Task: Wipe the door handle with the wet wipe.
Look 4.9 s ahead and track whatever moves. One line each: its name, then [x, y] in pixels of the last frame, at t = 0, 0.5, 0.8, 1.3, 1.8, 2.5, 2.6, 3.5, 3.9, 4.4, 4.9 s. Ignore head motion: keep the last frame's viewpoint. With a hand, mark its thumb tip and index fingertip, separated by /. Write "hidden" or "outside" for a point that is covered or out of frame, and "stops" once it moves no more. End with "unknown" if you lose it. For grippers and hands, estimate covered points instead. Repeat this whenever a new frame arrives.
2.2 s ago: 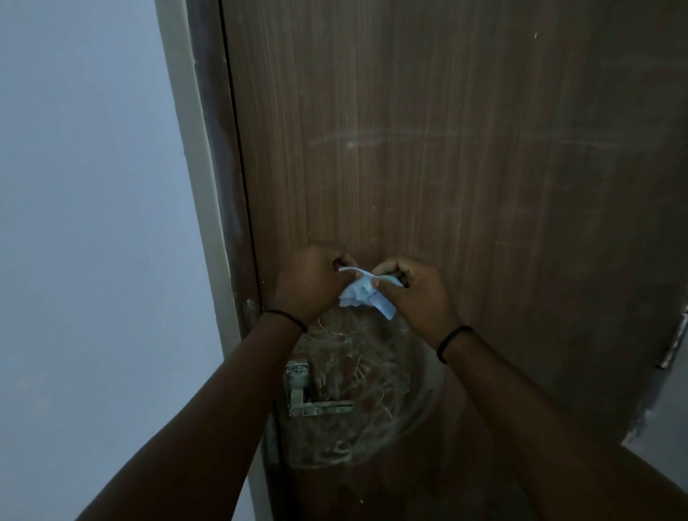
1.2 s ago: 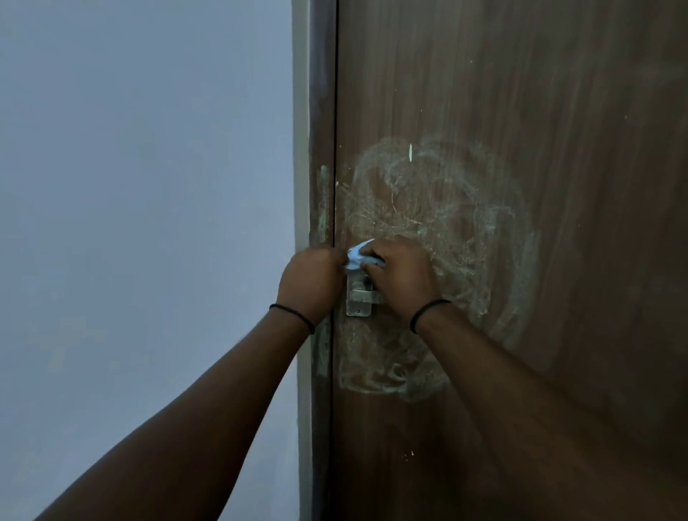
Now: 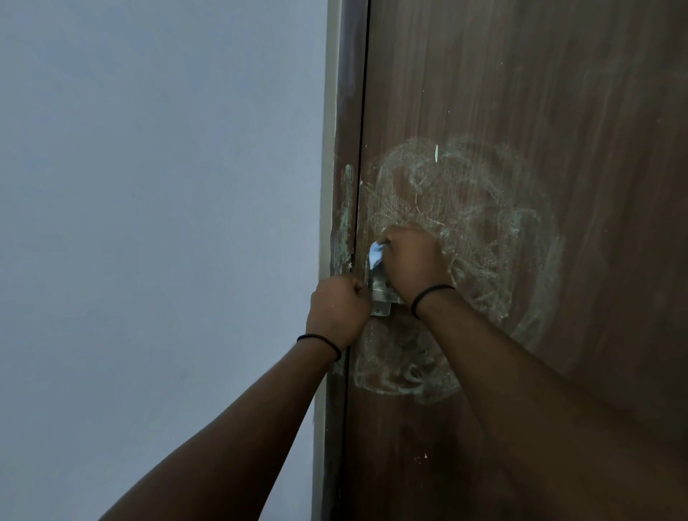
light blue wet wipe: [376, 255] [365, 253] [373, 255] [371, 254] [388, 265] [387, 247] [386, 257] [351, 275] [353, 264] [367, 251] [389, 260]
left hand: [356, 289]/[360, 306] [352, 286]/[362, 300] [351, 290]/[364, 299] [348, 287]/[364, 293] [347, 294]/[365, 296] [352, 295]/[366, 297] [352, 295]/[366, 296] [341, 304]/[347, 309] [329, 306]/[342, 306] [341, 304]/[350, 305] [357, 289]/[364, 280]
right hand: [396, 249]/[382, 250] [375, 252]/[372, 264] [383, 252]/[374, 259] [387, 246]/[375, 252] [403, 259]/[398, 259] [402, 252]/[395, 250] [400, 255]/[401, 251] [368, 273]/[369, 277] [362, 267]/[362, 265] [378, 251]/[372, 249] [408, 259]/[399, 261]

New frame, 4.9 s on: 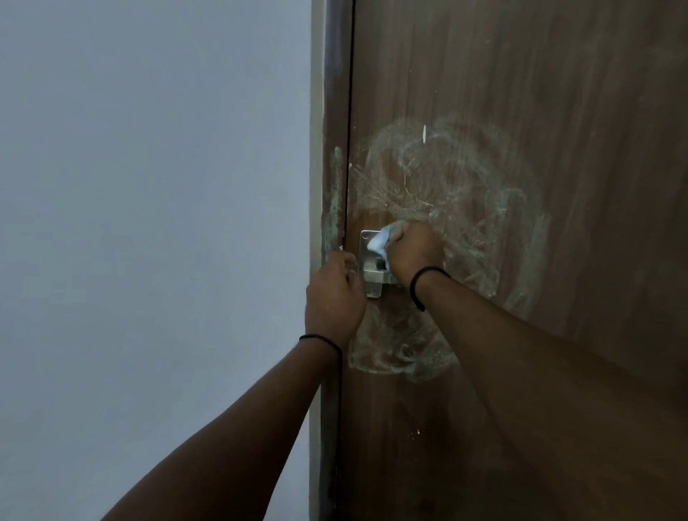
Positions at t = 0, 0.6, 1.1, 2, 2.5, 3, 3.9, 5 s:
light blue wet wipe: [380, 243] [381, 246] [363, 247] [365, 258] [359, 259] [370, 257] [369, 278] [432, 277]
left hand: [348, 271]/[355, 262] [350, 273]/[358, 271] [338, 275]/[346, 275] [334, 287]/[342, 283] [331, 296]/[340, 286] [317, 293]/[330, 283] [353, 280]/[352, 265] [343, 284]/[354, 273]
right hand: [398, 241]/[390, 243] [394, 248]/[393, 256] [383, 252]/[372, 257] [376, 260]/[370, 260] [365, 259]/[364, 259] [372, 256]/[372, 261] [377, 273]/[361, 271] [442, 282]/[443, 267]

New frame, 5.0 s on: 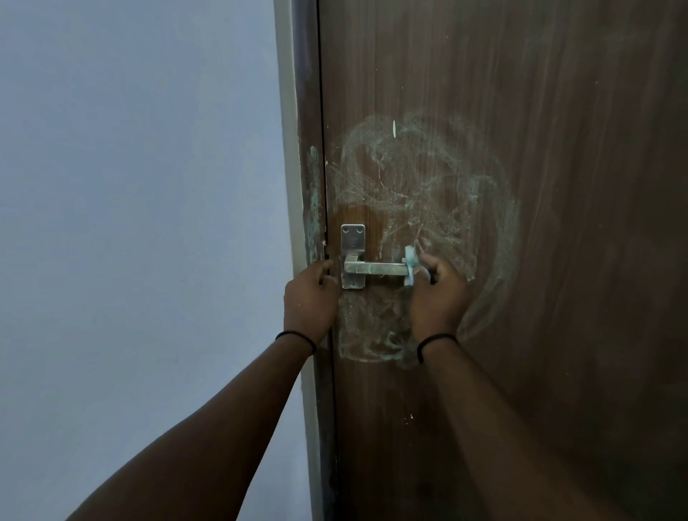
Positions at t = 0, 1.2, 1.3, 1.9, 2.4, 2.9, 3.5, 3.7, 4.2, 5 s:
light blue wet wipe: [411, 264] [350, 265] [401, 266] [345, 297] [363, 282] [403, 267] [397, 262] [346, 260] [355, 257] [356, 278]
left hand: [325, 276]/[336, 265] [290, 244]/[336, 254] [294, 245]/[333, 255] [350, 267]/[349, 263] [354, 289]/[345, 281] [327, 274]/[335, 265] [324, 257]/[340, 258] [330, 264]/[342, 265] [340, 277]/[347, 264] [351, 262]/[345, 268]
right hand: [420, 268]/[421, 255] [354, 273]/[351, 269] [400, 274]/[396, 269] [355, 290]/[347, 283] [375, 284]/[372, 277] [400, 267]/[404, 258] [401, 268]/[401, 262] [352, 261]/[348, 263] [356, 256]/[355, 263] [354, 278]/[353, 265]

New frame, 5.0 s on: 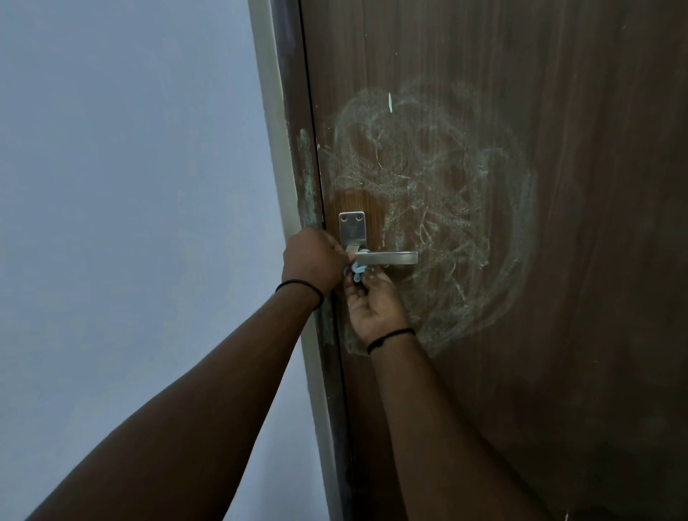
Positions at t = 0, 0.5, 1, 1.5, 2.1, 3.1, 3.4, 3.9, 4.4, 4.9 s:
light blue wet wipe: [358, 270] [357, 269] [364, 270] [409, 269] [373, 248] [349, 273] [340, 267] [360, 272] [378, 276] [380, 247]
left hand: [351, 253]/[345, 260] [350, 252]/[340, 253] [346, 252]/[340, 255] [353, 254]/[342, 256] [353, 252]/[341, 256] [316, 295]/[325, 294] [311, 293]/[322, 292] [310, 287]/[320, 285] [314, 290]/[324, 288] [330, 276]/[339, 259]
right hand: [356, 270]/[354, 256] [353, 269]/[349, 255] [361, 269]/[361, 260] [405, 268]/[402, 260] [378, 240]/[367, 244] [351, 273]/[356, 279] [338, 262]/[342, 274] [375, 267]/[377, 268] [371, 278]/[374, 275] [373, 268]/[372, 264]

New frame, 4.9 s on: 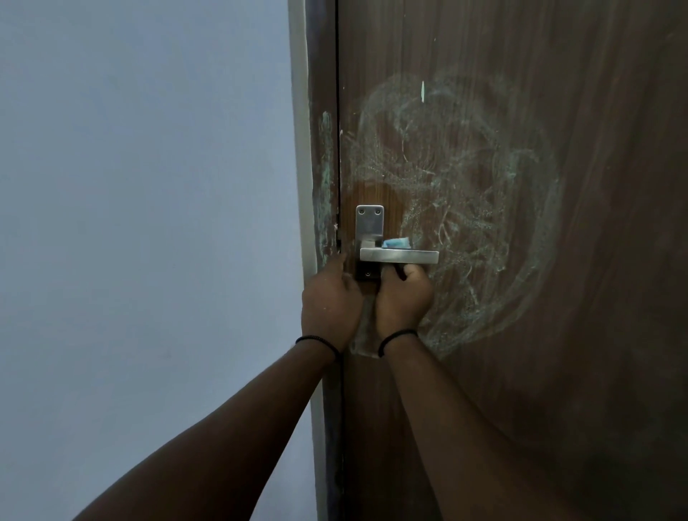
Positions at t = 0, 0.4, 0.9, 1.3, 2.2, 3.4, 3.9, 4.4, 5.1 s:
light blue wet wipe: [396, 244] [452, 256] [383, 242] [364, 193] [335, 218] [392, 300] [367, 292] [387, 288] [403, 289]
left hand: [344, 271]/[353, 253] [349, 269]/[357, 241] [352, 242]/[371, 241] [348, 255]/[368, 261] [339, 304]/[350, 298] [343, 312]/[353, 308] [336, 306]/[341, 297] [331, 267]/[340, 260] [391, 249]/[353, 225]
right hand: [386, 266]/[386, 261] [447, 261]/[452, 254] [385, 242]/[391, 238] [378, 201]/[365, 205] [355, 218]/[353, 226] [411, 304]/[400, 298] [373, 289]/[376, 286] [396, 288]/[394, 283] [418, 289]/[413, 292]

